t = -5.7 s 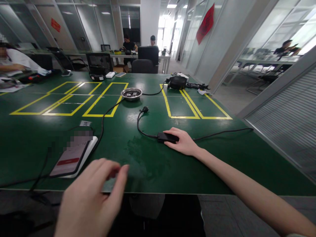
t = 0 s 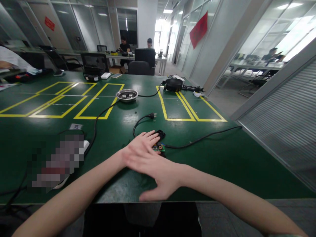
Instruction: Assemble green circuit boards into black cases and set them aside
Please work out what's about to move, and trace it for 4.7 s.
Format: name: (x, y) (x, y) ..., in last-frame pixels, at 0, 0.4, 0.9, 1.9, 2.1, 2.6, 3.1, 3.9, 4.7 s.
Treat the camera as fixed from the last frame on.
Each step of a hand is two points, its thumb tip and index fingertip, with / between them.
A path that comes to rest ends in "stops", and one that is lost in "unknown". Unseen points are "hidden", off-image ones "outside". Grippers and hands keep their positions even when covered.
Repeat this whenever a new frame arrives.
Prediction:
green circuit board with black power cord: (159, 148) (156, 147) (154, 144) (154, 140) (153, 147) (152, 140) (151, 140) (152, 140) (152, 142)
black plastic case base: (162, 155) (162, 155) (162, 155) (162, 155) (162, 155) (152, 143) stops
black plastic case cover: (159, 133) (159, 137) (154, 134) (151, 131) (151, 131) (151, 131) (151, 131) (152, 132) (153, 135)
right hand: (142, 204)/(130, 180) (157, 144)/(157, 144) (155, 147)/(151, 142) (164, 137)/(163, 140) (163, 143)/(160, 145) (162, 140)/(159, 141) (161, 142)/(159, 143) (156, 139)/(154, 135) (159, 135)/(154, 133)

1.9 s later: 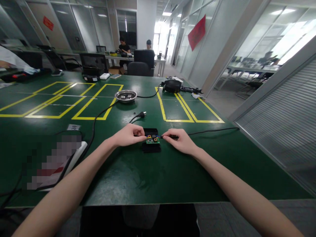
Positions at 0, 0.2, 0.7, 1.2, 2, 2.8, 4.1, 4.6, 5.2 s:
green circuit board with black power cord: (153, 140) (152, 148) (151, 141) (150, 141) (150, 141) (151, 143) hidden hidden hidden
black plastic case base: (152, 148) (152, 148) (151, 144) (150, 143) (150, 144) (151, 145) (152, 146) (152, 143) (154, 141)
black plastic case cover: (151, 132) (151, 132) (151, 132) (151, 132) (151, 133) (152, 135) (153, 142) (152, 140) (156, 137)
left hand: (147, 139)/(143, 141) (146, 148)/(143, 149) (144, 142)/(142, 143) (144, 141)/(140, 143) (142, 142)/(142, 141) (144, 138)/(145, 135) (148, 140)/(147, 140) (151, 141)/(146, 142) (153, 141)/(150, 142)
right hand: (163, 137)/(161, 140) (162, 144)/(159, 146) (160, 141)/(157, 141) (160, 142)/(158, 144) (155, 140)/(153, 136) (158, 136)/(153, 134) (158, 148)/(151, 141) (154, 146)/(150, 137) (155, 143)/(149, 136)

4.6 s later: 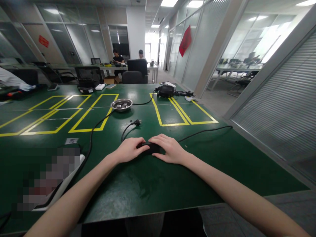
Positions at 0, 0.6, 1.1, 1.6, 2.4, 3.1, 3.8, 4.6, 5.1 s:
green circuit board with black power cord: hidden hidden hidden hidden hidden (203, 118) (201, 120) (182, 125) (153, 156)
black plastic case base: (150, 150) (153, 148) (177, 119) (197, 119) (200, 120) (202, 121) (201, 122) (179, 128) (152, 158)
black plastic case cover: (150, 147) (153, 144) (178, 116) (198, 116) (201, 118) (205, 116) (203, 116) (183, 122) (151, 151)
left hand: (149, 148)/(144, 150) (151, 148)/(149, 149) (145, 142)/(148, 135) (147, 148)/(149, 146) (147, 149)/(149, 147) (147, 149)/(149, 148) (147, 149)/(148, 149) (148, 148)/(149, 146) (152, 167)/(149, 155)
right hand: (153, 153)/(148, 145) (153, 150)/(146, 144) (175, 119)/(175, 112) (194, 119)/(195, 113) (199, 119)/(202, 115) (197, 121)/(201, 118) (196, 122)/(199, 121) (179, 127)/(181, 123) (154, 163)/(149, 153)

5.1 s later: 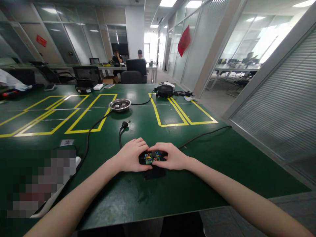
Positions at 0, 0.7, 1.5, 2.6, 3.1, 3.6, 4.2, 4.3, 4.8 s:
green circuit board with black power cord: (152, 157) (151, 152) (147, 147) (147, 153) (147, 153) (148, 153) (148, 153) (148, 153) hidden
black plastic case base: (154, 173) (154, 173) (154, 173) (148, 156) (147, 156) (148, 156) stops
black plastic case cover: (149, 152) (149, 142) (146, 141) (146, 141) (146, 141) (146, 141) (147, 143) (147, 144) (150, 151)
left hand: (151, 169)/(148, 156) (147, 156)/(149, 151) (142, 150)/(140, 152) (143, 154)/(138, 154) (138, 154)/(135, 156) (140, 143)/(140, 139) (142, 146)/(140, 142) (142, 147)/(140, 142) (144, 153)/(140, 152)
right hand: (152, 164)/(147, 155) (152, 157)/(147, 150) (158, 146)/(155, 146) (155, 158)/(158, 155) (155, 157)/(157, 155) (155, 144)/(151, 138) (154, 145)/(150, 139) (154, 145)/(150, 139) (153, 156)/(152, 151)

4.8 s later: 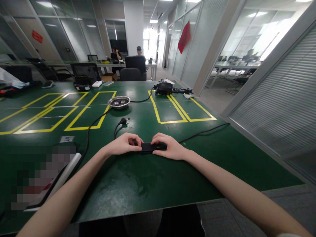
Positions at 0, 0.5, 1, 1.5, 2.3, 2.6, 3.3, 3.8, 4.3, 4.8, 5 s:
black plastic case base: (150, 151) (150, 150) (151, 147) (155, 150) (154, 151) (160, 131) (201, 118) (198, 120) (201, 119) (199, 118) (190, 122)
black plastic case cover: (150, 147) (150, 147) (151, 144) (154, 146) (153, 148) (160, 129) (201, 116) (202, 113) (203, 113) (203, 114) (196, 119)
left hand: (143, 149)/(139, 148) (150, 153)/(140, 151) (152, 150)/(143, 148) (157, 156)/(151, 145) (150, 153)/(150, 147) (154, 148)/(158, 135) (152, 148)/(155, 143) (152, 151)/(154, 150) (151, 152)/(153, 151) stops
right hand: (152, 152)/(151, 146) (151, 156)/(149, 147) (151, 146)/(148, 144) (155, 137)/(154, 144) (153, 156)/(155, 148) (161, 130)/(166, 131) (196, 119)/(198, 117) (205, 114)/(204, 114) (200, 119)/(201, 117) (197, 118)/(198, 114) (189, 123)/(190, 118)

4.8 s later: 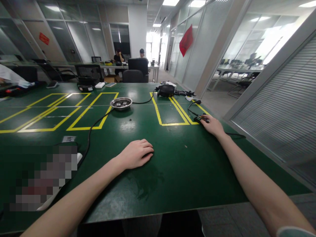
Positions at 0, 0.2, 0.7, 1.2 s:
green circuit board with black power cord: (203, 119) (195, 122) (151, 156) (155, 142)
black plastic case base: (200, 121) (192, 125) (154, 163) (154, 158)
black plastic case cover: (205, 117) (198, 122) (147, 150) (146, 137)
left hand: (153, 154)/(154, 154) (152, 155)/(153, 154) (152, 162)/(151, 151) (148, 155)/(152, 139)
right hand: (199, 121)/(200, 117) (191, 126)/(192, 121) (154, 162)/(145, 155) (158, 147)/(161, 142)

